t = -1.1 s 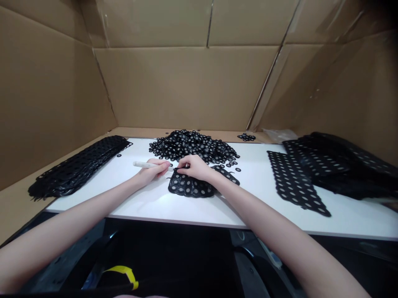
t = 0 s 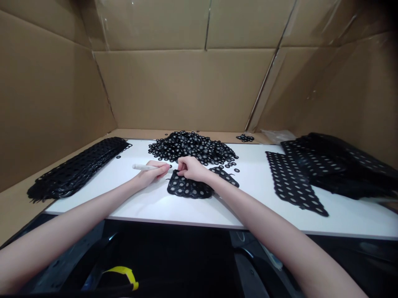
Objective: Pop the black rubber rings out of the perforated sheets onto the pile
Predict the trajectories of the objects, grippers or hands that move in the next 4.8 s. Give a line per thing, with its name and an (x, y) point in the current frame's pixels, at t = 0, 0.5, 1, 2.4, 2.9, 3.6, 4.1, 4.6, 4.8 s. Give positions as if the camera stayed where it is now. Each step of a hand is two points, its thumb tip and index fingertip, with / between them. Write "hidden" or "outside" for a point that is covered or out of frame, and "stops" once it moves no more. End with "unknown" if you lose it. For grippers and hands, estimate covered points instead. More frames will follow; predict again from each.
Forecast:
right hand: (180, 174)/(181, 172) (180, 174)/(181, 172) (180, 173)/(181, 172) (179, 179)/(178, 174) (179, 177)/(178, 175) (176, 182)/(177, 169) stops

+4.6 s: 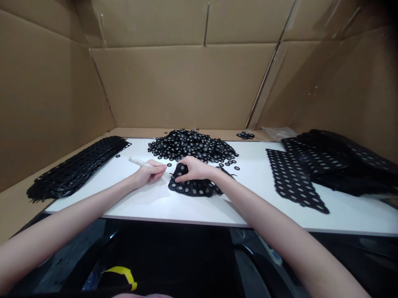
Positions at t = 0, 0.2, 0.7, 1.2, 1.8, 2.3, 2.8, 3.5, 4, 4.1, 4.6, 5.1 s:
white pen-shaped craft knife: (146, 165) (146, 165) (149, 166) (147, 167) (145, 164) (147, 164) (149, 164) (132, 152) (136, 155) stops
black perforated rubber sheet: (198, 184) (198, 183) (198, 183) (199, 183) (199, 184) (199, 184) (199, 185) (197, 184) (189, 180) (187, 178) (201, 162) (173, 115)
left hand: (166, 166)/(154, 178) (167, 167)/(154, 178) (171, 169)/(158, 180) (168, 166)/(161, 179) (165, 165)/(155, 179) (166, 167)/(153, 177) (169, 169)/(154, 178) (150, 145)/(152, 154) (141, 150)/(147, 147) (150, 149)/(156, 143) (181, 141)/(184, 137) (161, 121)/(172, 95)
right hand: (176, 181)/(181, 176) (176, 182)/(180, 176) (176, 181)/(177, 175) (174, 183)/(177, 174) (176, 184)/(177, 178) (177, 184)/(177, 179) (176, 185)/(176, 180) (175, 184)/(178, 176) (174, 168)/(172, 160) (175, 165)/(174, 156) (203, 128)/(196, 136) (222, 125)/(182, 134)

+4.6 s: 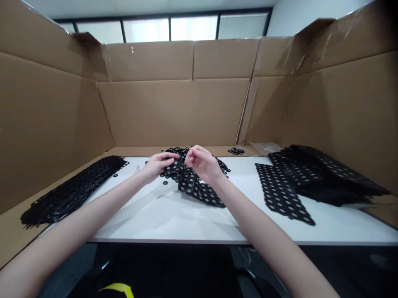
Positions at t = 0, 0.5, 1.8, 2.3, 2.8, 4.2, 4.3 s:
black perforated rubber sheet: (194, 180) (167, 142) (210, 168) (202, 167) (195, 173) (193, 180) (193, 180)
left hand: (175, 161)/(178, 157) (156, 150)/(165, 129) (172, 180)/(173, 182) (77, 154)/(69, 157) (114, 152)/(115, 152) (191, 172)/(187, 161) (190, 172)/(187, 164)
right hand: (194, 150)/(188, 157) (208, 148)/(176, 155) (225, 137)/(214, 138) (214, 139)/(203, 142) (198, 149)/(191, 153) unknown

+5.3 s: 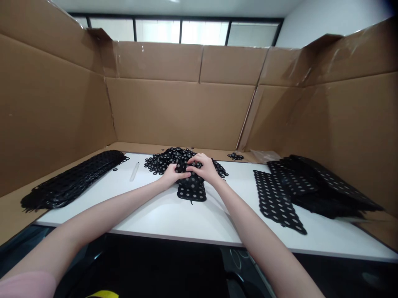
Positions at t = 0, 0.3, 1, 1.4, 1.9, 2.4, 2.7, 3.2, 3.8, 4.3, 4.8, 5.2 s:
left hand: (191, 174)/(188, 171) (190, 177)/(189, 174) (190, 180)/(190, 174) (194, 181)/(196, 175) (193, 182)/(196, 177) (192, 181)/(195, 177) (193, 182)/(195, 178) (192, 182)/(194, 178) (193, 181)/(192, 178) (193, 180)/(193, 178) (192, 177)/(191, 173) (191, 174)/(190, 176)
right hand: (187, 167)/(187, 164) (186, 168)/(185, 168) (187, 171)/(187, 171) (187, 172)/(188, 176) (190, 167)/(195, 178) (191, 173)/(189, 172) (192, 172)/(190, 175) (192, 171)/(192, 176) (200, 162)/(197, 166) (215, 163)/(209, 160) (192, 170)/(190, 167) (192, 169)/(190, 167)

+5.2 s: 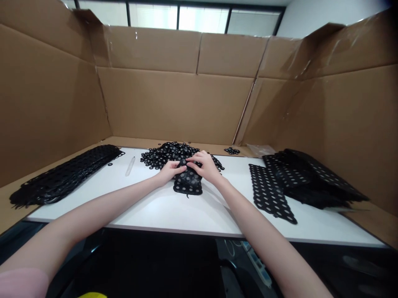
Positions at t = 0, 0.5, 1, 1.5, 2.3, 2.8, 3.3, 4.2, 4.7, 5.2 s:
left hand: (187, 168)/(186, 171) (190, 172)/(183, 177) (190, 171)/(180, 177) (190, 173)/(184, 178) (189, 173)/(185, 175) (190, 174)/(182, 178) (192, 174)/(186, 178) (190, 172)/(183, 174) (189, 172)/(183, 174) (189, 172)/(187, 173)
right hand: (188, 163)/(186, 162) (186, 165)/(186, 169) (187, 164)/(187, 169) (190, 162)/(188, 167) (188, 166)/(184, 165) (187, 165)/(185, 167) (192, 159)/(192, 163) (193, 157)/(191, 160) (193, 156)/(191, 159) (209, 157)/(207, 158)

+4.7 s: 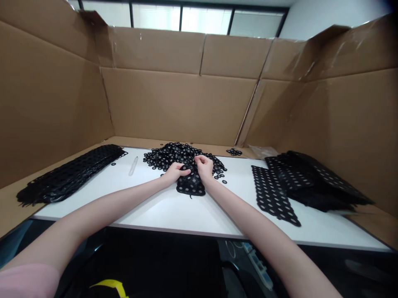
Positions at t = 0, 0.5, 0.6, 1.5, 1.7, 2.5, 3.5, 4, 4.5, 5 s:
left hand: (193, 172)/(186, 174) (193, 172)/(191, 173) (193, 172)/(192, 172) (192, 170)/(191, 170) (192, 169)/(191, 171) (193, 172)/(189, 175) (195, 173)/(191, 176) (194, 172)/(191, 174) (193, 170)/(192, 169) (192, 173)/(194, 170)
right hand: (197, 156)/(195, 159) (212, 157)/(211, 158) (208, 161)/(207, 160) (199, 161)/(199, 159) (200, 161)/(200, 157) (194, 167)/(192, 170) (198, 161)/(200, 169) (202, 158)/(199, 163) (206, 159)/(204, 161) (200, 163)/(198, 157)

